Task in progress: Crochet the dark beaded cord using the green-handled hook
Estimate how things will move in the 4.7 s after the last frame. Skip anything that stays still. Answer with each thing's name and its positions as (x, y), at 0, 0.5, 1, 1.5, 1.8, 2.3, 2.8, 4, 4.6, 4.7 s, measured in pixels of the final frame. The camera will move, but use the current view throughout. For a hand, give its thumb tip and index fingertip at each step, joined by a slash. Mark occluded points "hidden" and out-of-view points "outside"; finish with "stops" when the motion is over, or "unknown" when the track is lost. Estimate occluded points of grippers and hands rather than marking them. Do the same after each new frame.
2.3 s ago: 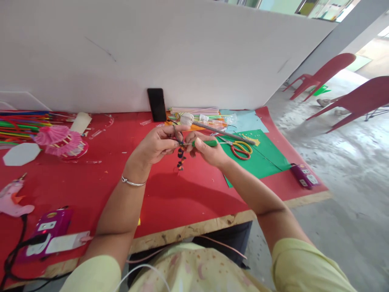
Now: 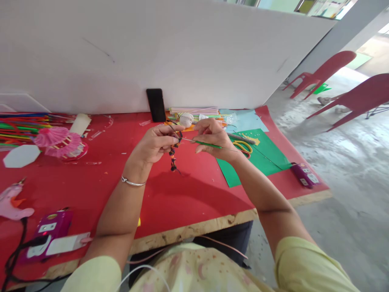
green-handled crochet hook: (207, 144) (204, 139) (198, 143) (201, 131) (204, 129) (206, 129) (192, 154) (205, 139) (209, 145) (208, 147)
dark beaded cord: (173, 152) (182, 151) (172, 146) (185, 153) (187, 154) (186, 153) (179, 136) (179, 151) (182, 151) (183, 151)
left hand: (179, 143)/(184, 129) (189, 138)/(185, 127) (179, 129)/(177, 120) (183, 141)/(183, 134) (183, 143)/(182, 138) (181, 144)/(181, 139) (177, 137)/(178, 129) (174, 142)/(180, 137) (181, 142)/(182, 133) (182, 142)/(182, 134)
right hand: (193, 153)/(191, 141) (199, 130)/(187, 141) (193, 130)/(182, 137) (187, 122)/(189, 141) (189, 131)/(189, 143) (188, 131)/(188, 141) (179, 147)/(179, 142) (190, 132)/(187, 143) (192, 136)/(189, 150) (191, 139)/(188, 151)

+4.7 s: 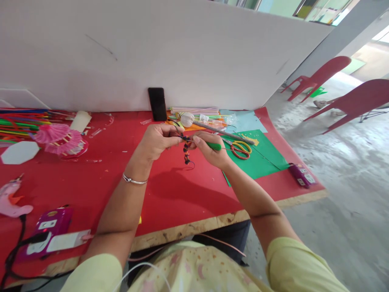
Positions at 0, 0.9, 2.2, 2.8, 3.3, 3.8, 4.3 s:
green-handled crochet hook: (211, 145) (213, 145) (210, 143) (207, 140) (205, 131) stops
dark beaded cord: (186, 149) (185, 148) (186, 149) (179, 147) (186, 148) (184, 142) (184, 140)
left hand: (185, 141)/(185, 133) (182, 140)/(184, 134) (189, 137)/(186, 135) (184, 133)/(183, 124) (185, 130)/(182, 128) (184, 124)/(178, 129) (182, 123)/(178, 127)
right hand: (194, 137)/(191, 150) (197, 136)/(192, 150) (203, 131)/(191, 137) (198, 128)/(188, 138) (200, 119)/(188, 126) (204, 114)/(188, 127) (199, 118)/(188, 128)

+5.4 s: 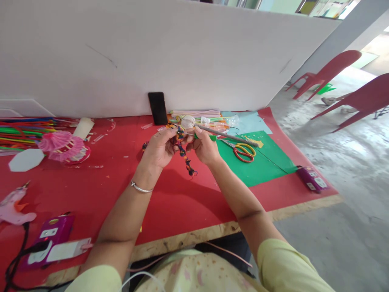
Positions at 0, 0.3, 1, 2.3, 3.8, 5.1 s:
dark beaded cord: (182, 151) (182, 151) (183, 149) (181, 146) (184, 153) (175, 145)
left hand: (181, 128)/(181, 132) (180, 128)/(179, 131) (176, 118)/(179, 129) (183, 135)/(179, 125) (184, 139)/(180, 123) (178, 133)/(172, 116)

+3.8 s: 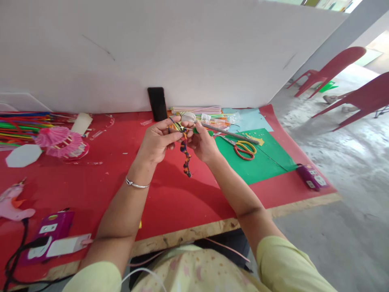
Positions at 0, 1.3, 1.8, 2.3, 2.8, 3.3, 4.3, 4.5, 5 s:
green-handled crochet hook: (204, 133) (206, 134) (207, 134) (207, 134) (209, 136) (206, 136) (207, 137) (207, 136) (200, 144)
dark beaded cord: (185, 150) (175, 142) (178, 143) (179, 144) (176, 145) (176, 145) (175, 143) (176, 144) (179, 142)
left hand: (184, 135)/(180, 119) (179, 129)/(172, 112) (180, 128)/(173, 111) (180, 128)/(175, 116) (178, 125)/(172, 115) (179, 124)/(172, 114) (177, 124)/(170, 115) (178, 126)/(173, 115) (183, 127)/(174, 116)
right hand: (196, 117)/(184, 126) (197, 121)/(181, 129) (202, 119)/(185, 129) (198, 122)/(183, 129) (199, 123)/(185, 129) (199, 123)/(183, 127) (194, 125)/(183, 129) (194, 126)/(182, 131) (189, 138)/(183, 138)

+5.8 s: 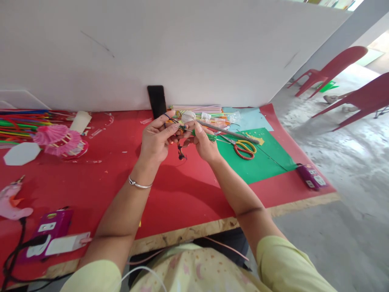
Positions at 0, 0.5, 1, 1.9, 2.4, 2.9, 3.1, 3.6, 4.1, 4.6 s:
left hand: (181, 125)/(174, 113) (179, 123)/(173, 115) (179, 124)/(173, 116) (180, 125)/(173, 114) (183, 127)/(174, 114) (180, 127)/(175, 116) (179, 125)/(173, 114) (179, 125)/(173, 114) (181, 126)/(176, 115) (180, 126)/(164, 102)

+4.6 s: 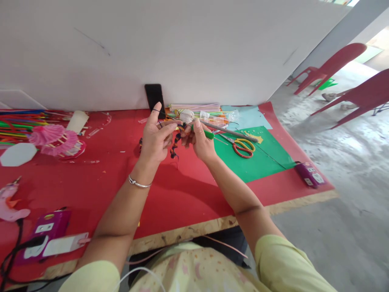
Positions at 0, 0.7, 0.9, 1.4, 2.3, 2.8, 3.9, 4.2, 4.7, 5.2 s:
green-handled crochet hook: (204, 133) (202, 131) (201, 132) (202, 131) (203, 133) (202, 134) (203, 133) (204, 130) (198, 138) (200, 136)
dark beaded cord: (177, 140) (182, 151) (187, 151) (185, 150) (185, 151) (184, 151) (182, 152) (181, 141) (182, 136) (185, 156)
left hand: (178, 125)/(162, 101) (182, 134)/(176, 110) (183, 139)/(180, 114) (183, 138)/(177, 109) (182, 138)/(179, 112) (182, 140)/(181, 115) (185, 140)/(179, 110) (183, 131)/(169, 100) (183, 131)/(158, 99) (183, 142)/(185, 118)
right hand: (196, 119)/(186, 132) (195, 114)/(188, 136) (189, 120)/(192, 140) (193, 116)/(188, 137) (190, 122)/(192, 140) (191, 124)/(189, 140) (190, 119)/(191, 137) (195, 116)/(187, 129) (187, 128)/(185, 136) (189, 123)/(193, 139)

